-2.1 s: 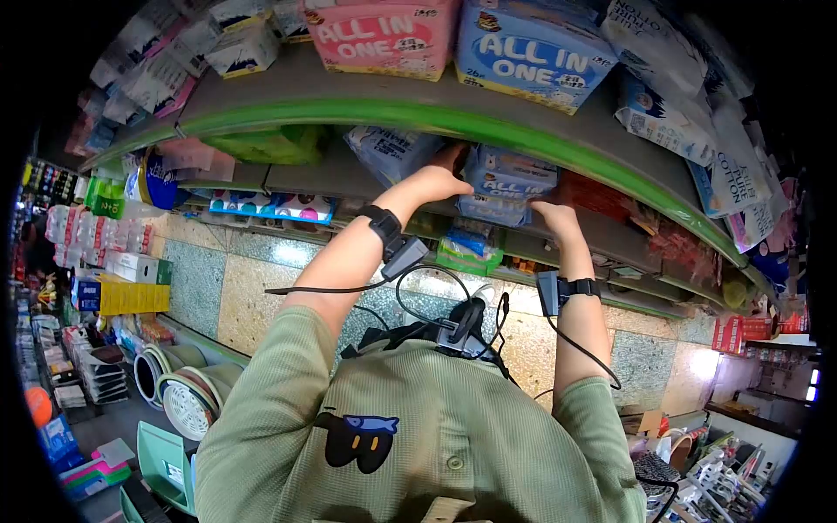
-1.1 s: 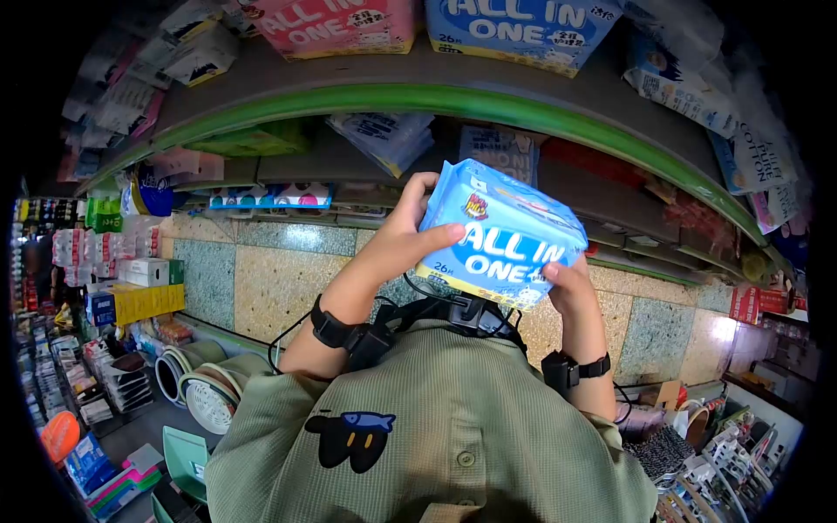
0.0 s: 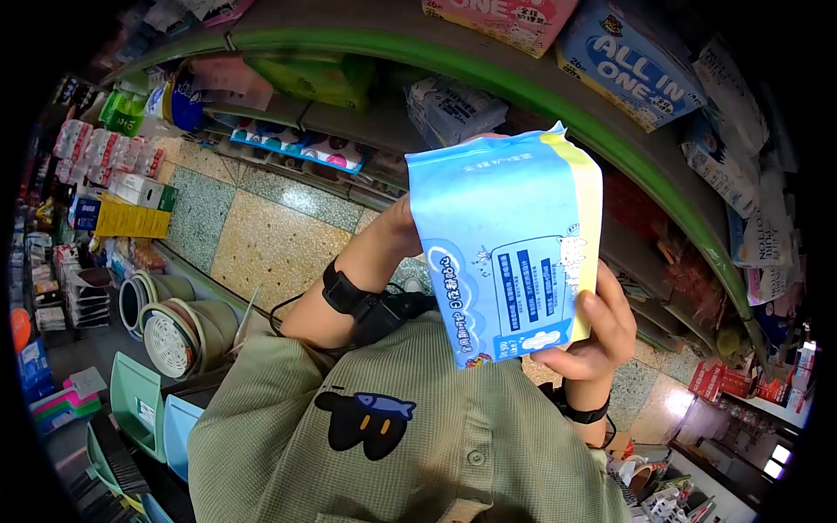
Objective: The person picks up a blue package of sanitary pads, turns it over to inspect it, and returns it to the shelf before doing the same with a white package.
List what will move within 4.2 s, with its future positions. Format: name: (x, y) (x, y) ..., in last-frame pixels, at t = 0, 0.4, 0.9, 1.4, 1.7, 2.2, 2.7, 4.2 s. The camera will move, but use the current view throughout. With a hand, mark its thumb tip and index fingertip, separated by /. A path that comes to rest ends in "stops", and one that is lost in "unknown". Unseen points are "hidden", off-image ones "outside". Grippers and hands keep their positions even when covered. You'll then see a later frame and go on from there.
blue ALL IN ONE pad pack with yellow trim: (507, 246) (556, 203) (601, 277) (590, 280) (587, 284) (588, 289) (571, 233) hidden
right hand: (526, 359)/(577, 288) (624, 260)/(592, 224) (692, 240)/(656, 224) (680, 233)/(650, 242) (676, 228)/(647, 245) (680, 240)/(648, 256) (659, 240)/(655, 197) unknown

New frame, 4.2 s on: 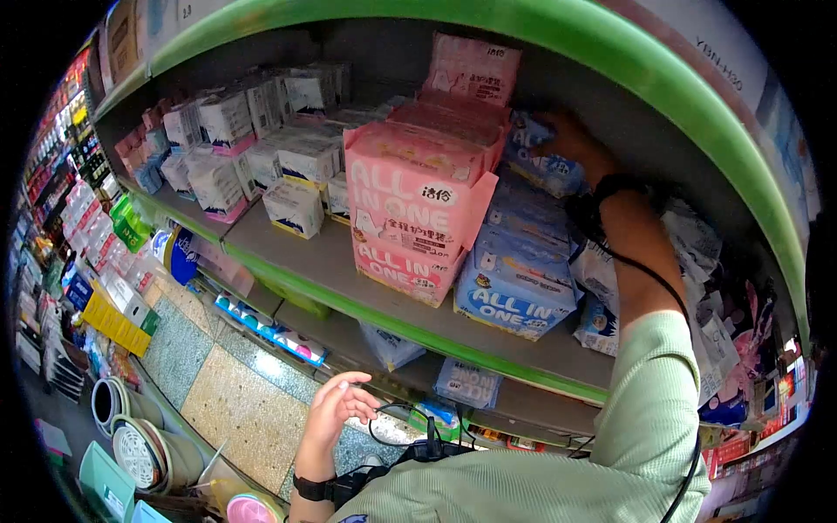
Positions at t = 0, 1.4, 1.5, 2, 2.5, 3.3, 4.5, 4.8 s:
blue ALL IN ONE pad pack with yellow trim: hidden hidden hidden hidden (378, 331) (395, 339) (464, 456) (510, 499)
light blue ALL IN ONE pad pack: (391, 346) (391, 346) (391, 346) (391, 346) (429, 360) (478, 382) stops
left hand: (341, 381)/(366, 378) (341, 360)/(344, 354) (340, 357)/(337, 347) (373, 307)/(361, 291) (406, 361)/(405, 344) (380, 320)/(371, 303) (398, 431)/(459, 435) (463, 454)/(508, 465)
right hand: (535, 154)/(533, 108) (570, 161)/(568, 131) (593, 208)/(597, 179) (435, 372)/(434, 370) (451, 355)/(474, 349) (406, 359)/(407, 362) (482, 522)/(515, 498) outside/(537, 517)

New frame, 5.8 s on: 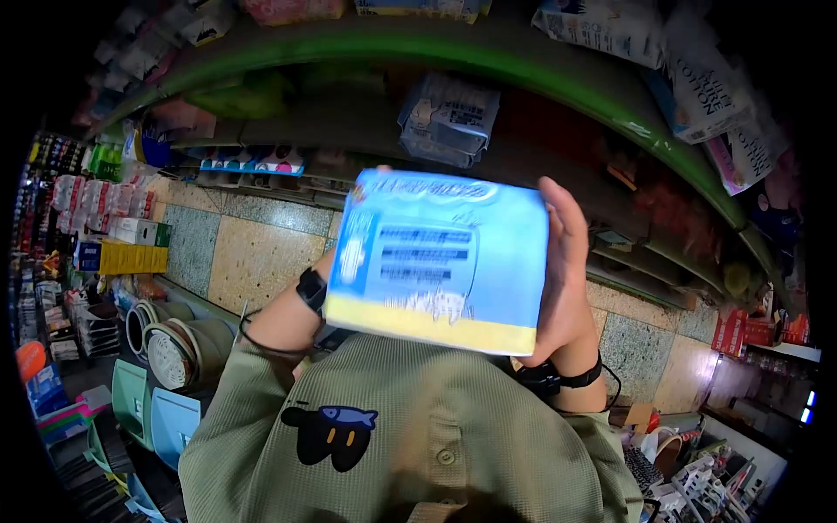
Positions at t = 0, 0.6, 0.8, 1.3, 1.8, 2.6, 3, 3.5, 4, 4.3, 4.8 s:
blue ALL IN ONE pad pack with yellow trim: (438, 259) (453, 168) (433, 167) (397, 160) (383, 167) (423, 166) (417, 154) (457, 164) (438, 163) (363, 121) hidden
left hand: (331, 170)/(427, 169) (430, 257)/(396, 147) (365, 254)/(377, 149) (356, 243)/(340, 159) (345, 253)/(330, 169) (378, 249)/(362, 163) (387, 248)/(352, 162) (412, 240)/(418, 242) (371, 233)/(361, 128) (357, 208)/(343, 81) (245, 138)/(245, 112)
right hand: (498, 357)/(541, 186) (477, 271)/(498, 236) (470, 273)/(483, 246) (458, 261)/(448, 239) (448, 263)/(437, 238) (475, 265)/(469, 241) (469, 259)/(467, 221) (576, 148)/(510, 147) (510, 214)/(511, 123) (413, 200)/(396, 45) unknown

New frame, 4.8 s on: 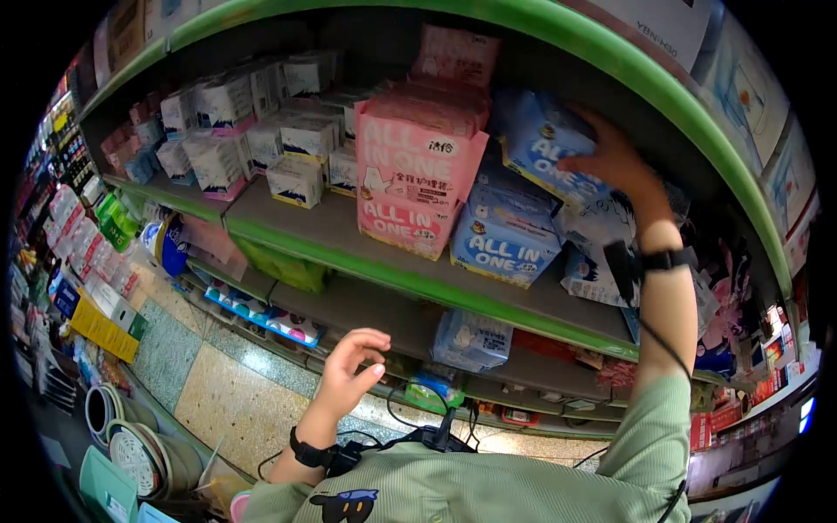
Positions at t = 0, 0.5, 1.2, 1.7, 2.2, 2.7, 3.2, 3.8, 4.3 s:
blue ALL IN ONE pad pack with yellow trim: (549, 144) (520, 142) hidden hidden hidden hidden hidden hidden hidden
light blue ALL IN ONE pad pack: (472, 340) (472, 340) (472, 340) (492, 367) (481, 394) (492, 420) (502, 409) (513, 410) (491, 381)
left hand: (383, 368)/(380, 343) (365, 371)/(365, 352) (433, 329)/(433, 329) (475, 354)/(456, 347) (455, 390)/(485, 389) (470, 409)/(502, 410) (484, 401)/(512, 405) (501, 395)/(527, 402) (483, 380)/(505, 373)
right hand: (565, 165)/(569, 105) (515, 143)/(521, 105) (518, 334)/(521, 335) (509, 375)/(518, 355) (526, 452)/(532, 423) (539, 467)/(559, 438) (549, 459)/(559, 444) (553, 457)/(556, 450) (563, 451)/(556, 410)

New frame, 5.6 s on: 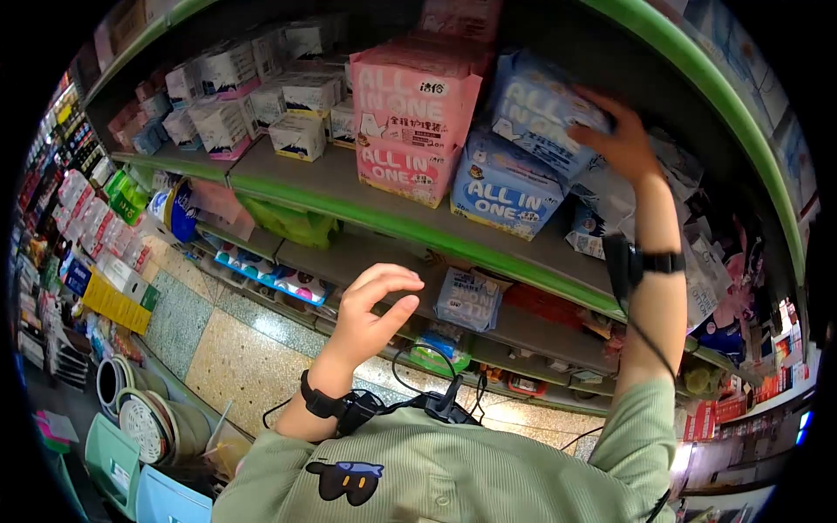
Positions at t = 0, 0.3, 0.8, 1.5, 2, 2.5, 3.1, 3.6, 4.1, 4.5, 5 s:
light blue ALL IN ONE pad pack: (547, 115) (525, 117) (539, 80) stops
light blue ALL IN ONE pad pack: (469, 298) (469, 298) (469, 298) (492, 321) (545, 372) (539, 355) (513, 331) (541, 345) (548, 382) (535, 398) (564, 413)
left hand: (415, 301)/(416, 287) (378, 287)/(382, 283) (408, 296)/(412, 291) (466, 328)/(459, 315) (534, 365)/(523, 323) (525, 356)/(504, 324) (485, 333)/(521, 339) (518, 374)/(497, 320) (505, 381)/(521, 345) (497, 366)/(508, 348) (533, 403)/(539, 422)
right hand: (573, 129)/(572, 90) (550, 112)/(553, 90) (502, 310)/(502, 312) (506, 335)/(512, 336) (576, 359)/(578, 337) (599, 384)/(572, 360) (584, 400)/(578, 349) (577, 403)/(578, 344) (560, 408)/(603, 357) (576, 416)/(593, 376) (582, 389)/(561, 355)

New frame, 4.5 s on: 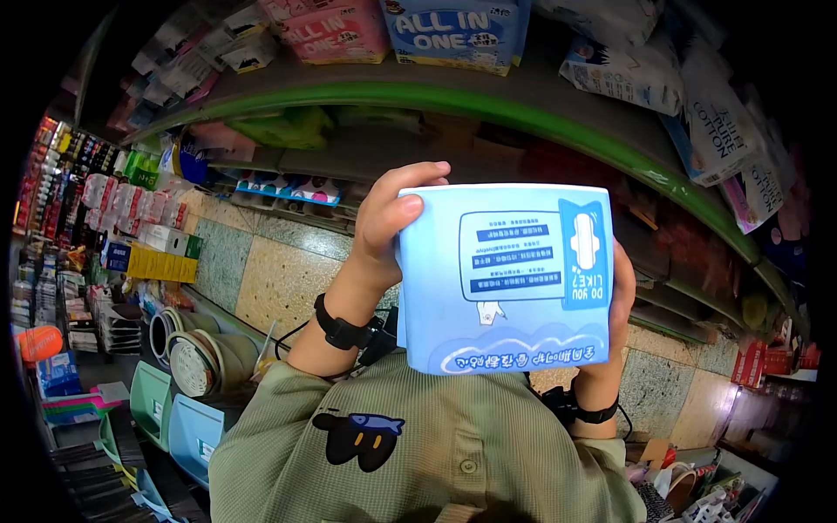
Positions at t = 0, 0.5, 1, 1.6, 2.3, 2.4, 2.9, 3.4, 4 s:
light blue ALL IN ONE pad pack: (506, 277) (541, 304) (535, 274) (503, 161) outside stops
left hand: (450, 228)/(425, 188) (472, 277)/(438, 303) (466, 294)/(445, 308) (454, 238)/(407, 136) (332, 192)/(320, 157) (328, 187)/(318, 151) (372, 178)/(373, 154) (444, 172)/(448, 154) (578, 209)/(577, 185)
right hand: (576, 315)/(602, 251) (580, 268)/(554, 215) (551, 254)/(543, 204) (535, 238)/(618, 123) outside outside (617, 25)/(656, 17) unknown

